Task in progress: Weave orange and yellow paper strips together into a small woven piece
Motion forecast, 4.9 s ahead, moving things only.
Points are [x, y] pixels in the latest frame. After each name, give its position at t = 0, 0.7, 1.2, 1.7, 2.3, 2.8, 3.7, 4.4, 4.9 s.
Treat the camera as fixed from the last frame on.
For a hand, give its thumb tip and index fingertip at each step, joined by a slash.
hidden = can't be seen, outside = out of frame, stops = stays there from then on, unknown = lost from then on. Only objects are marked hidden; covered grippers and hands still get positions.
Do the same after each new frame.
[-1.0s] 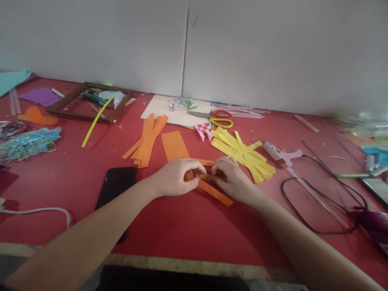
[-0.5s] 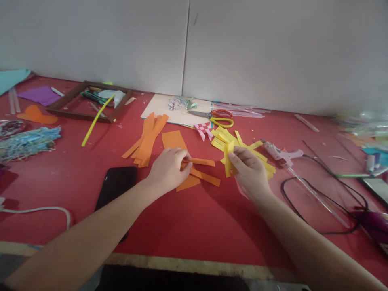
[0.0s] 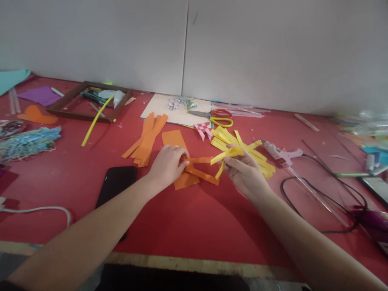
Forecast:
folded yellow paper strip: [228, 154] [236, 156] [250, 152] [244, 156] [233, 159] [222, 168] [217, 167] [220, 171] [218, 174]
folded orange paper strip: [201, 160] [207, 151] [207, 149] [207, 155] [210, 161] [212, 165] [209, 167] [214, 168] [213, 168]
left hand: [186, 161]/[186, 160] [192, 156]/[194, 150] [187, 151]/[190, 149] [189, 152]/[193, 152] [197, 158]/[200, 158] [205, 165]/[208, 164] [207, 171]/[213, 167] [213, 175]/[216, 166] [212, 176]/[214, 166]
right hand: [225, 157]/[230, 149] [233, 156]/[238, 152] [245, 151]/[252, 149] [235, 156]/[242, 154] [227, 159]/[232, 154] [225, 165]/[221, 161] [225, 164]/[222, 160] [229, 162]/[228, 160] [225, 167]/[228, 156]

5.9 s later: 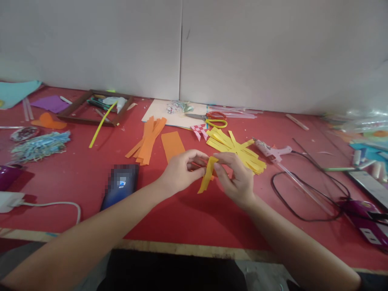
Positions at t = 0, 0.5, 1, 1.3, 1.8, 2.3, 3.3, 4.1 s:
folded yellow paper strip: [208, 173] [211, 180] [207, 176] [206, 177] [205, 178] [183, 167] [208, 160] [210, 163]
folded orange paper strip: [203, 164] [207, 164] [207, 162] [225, 163] [223, 161] [202, 155] [213, 150] [208, 143]
left hand: [208, 170]/[207, 160] [210, 169]/[207, 160] [207, 164]/[206, 160] [209, 163]/[211, 160] [211, 163]/[213, 157] [190, 153]/[190, 149] [205, 155]/[201, 153] [200, 152]/[198, 149]
right hand: [217, 164]/[213, 157] [217, 163]/[213, 160] [218, 162]/[215, 160] [218, 162]/[216, 160] [218, 160]/[217, 158] [217, 161]/[217, 157] [207, 162]/[208, 165] [205, 166]/[211, 156]

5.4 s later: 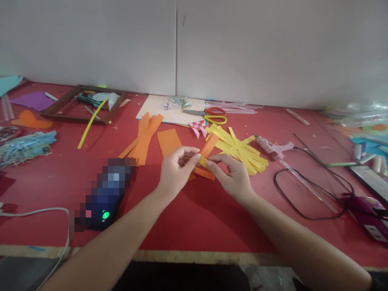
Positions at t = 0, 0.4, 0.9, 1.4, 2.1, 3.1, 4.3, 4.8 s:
folded yellow paper strip: [204, 162] [207, 162] [210, 170] [215, 178] [191, 161] [187, 177] stops
folded orange paper strip: [209, 145] [212, 147] [216, 149] [219, 149] [195, 132] [198, 153] stops
left hand: [201, 154]/[198, 151] [204, 155]/[197, 148] [206, 159]/[199, 151] [206, 160]/[199, 155] [184, 144]/[178, 140] [188, 165]/[188, 162] [190, 175]/[191, 176] [191, 165]/[191, 169]
right hand: [209, 161]/[208, 163] [210, 161]/[210, 166] [207, 163]/[208, 167] [206, 164]/[207, 169] [198, 175]/[200, 169] [202, 173]/[200, 166] [213, 167]/[205, 166] [214, 166]/[206, 166]

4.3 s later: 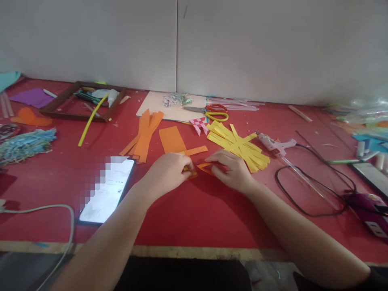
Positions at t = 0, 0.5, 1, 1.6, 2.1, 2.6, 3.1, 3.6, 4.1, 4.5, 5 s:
folded orange paper strip: [204, 167] [206, 166] [205, 172] [192, 172] hidden hidden hidden hidden [187, 173] stops
black smartphone: [107, 191] [107, 191] [107, 191] [107, 191] [107, 191] [107, 191] [107, 191] [107, 191] [107, 191] [108, 193] [119, 199]
left hand: [191, 172]/[192, 173] [192, 162]/[192, 166] [192, 159]/[188, 167] [191, 158]/[185, 169] [196, 159]/[187, 171] [182, 156]/[185, 154] [186, 162]/[188, 158] [185, 158]/[186, 155] [141, 168]/[136, 158] [130, 179]/[133, 164] [140, 182]/[139, 169]
right hand: [214, 164]/[206, 163] [216, 163]/[207, 163] [215, 167]/[204, 167] [203, 178]/[193, 175] [201, 176]/[193, 177] [200, 174]/[193, 177] [201, 169]/[194, 171] stops

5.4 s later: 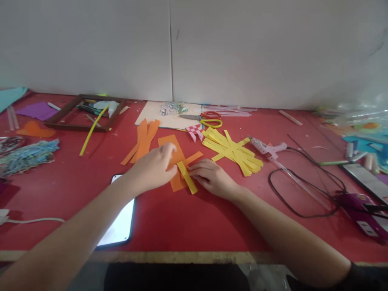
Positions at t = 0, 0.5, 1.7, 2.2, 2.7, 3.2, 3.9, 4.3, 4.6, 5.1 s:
folded yellow paper strip: [187, 177] [188, 179] [191, 172] [186, 165] [185, 163] [184, 165] [187, 162] [193, 160] [197, 167] [197, 166]
folded orange paper strip: [193, 158] [193, 157] [190, 147] [182, 142] [179, 144] [179, 143] [184, 141] [184, 137] [192, 144] [192, 144]
folded orange paper strip: hidden hidden [194, 168] [194, 175] [198, 172] [201, 156] [201, 158] [202, 168] [201, 162] [197, 158]
left hand: [173, 164]/[173, 154] [174, 160]/[176, 157] [184, 159]/[177, 148] [176, 151]/[172, 146] [175, 149]/[171, 146] [175, 150]/[172, 144] [177, 150]/[179, 147] [184, 152]/[184, 151] [183, 159]/[190, 160] [190, 163]/[188, 158]
right hand: [196, 175]/[189, 177] [196, 175]/[190, 177] [200, 173]/[192, 171] [203, 171]/[195, 173] [206, 170]/[199, 173] [206, 167]/[201, 164] [202, 165]/[198, 165] [199, 166]/[202, 178] [196, 170]/[205, 179] [195, 172]/[201, 178]

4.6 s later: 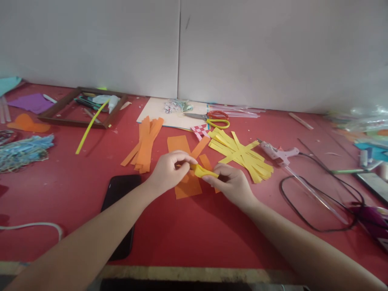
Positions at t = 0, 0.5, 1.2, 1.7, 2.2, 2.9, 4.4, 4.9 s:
folded yellow paper strip: [204, 172] [205, 171] [197, 156] [196, 155] [200, 157] [202, 157] [206, 177] [208, 180]
folded orange paper strip: [200, 146] [200, 146] [188, 134] [186, 133] [188, 133] [191, 131] [201, 152] [205, 154]
folded orange paper strip: [209, 167] [206, 162] [225, 157] [224, 157] [225, 157] [221, 166] [218, 157] [217, 157]
left hand: [190, 163]/[197, 164] [197, 167]/[195, 161] [190, 154]/[185, 152] [190, 153]/[185, 150] [191, 153]/[186, 150] [192, 154]/[187, 152] [199, 168]/[193, 149] [202, 172]/[196, 155]
right hand: [204, 176]/[214, 186] [204, 178]/[208, 184] [218, 164]/[233, 143] [214, 166]/[229, 147] [215, 163]/[222, 158] [212, 171]/[217, 171] [208, 170]/[217, 170] [207, 170]/[216, 172]

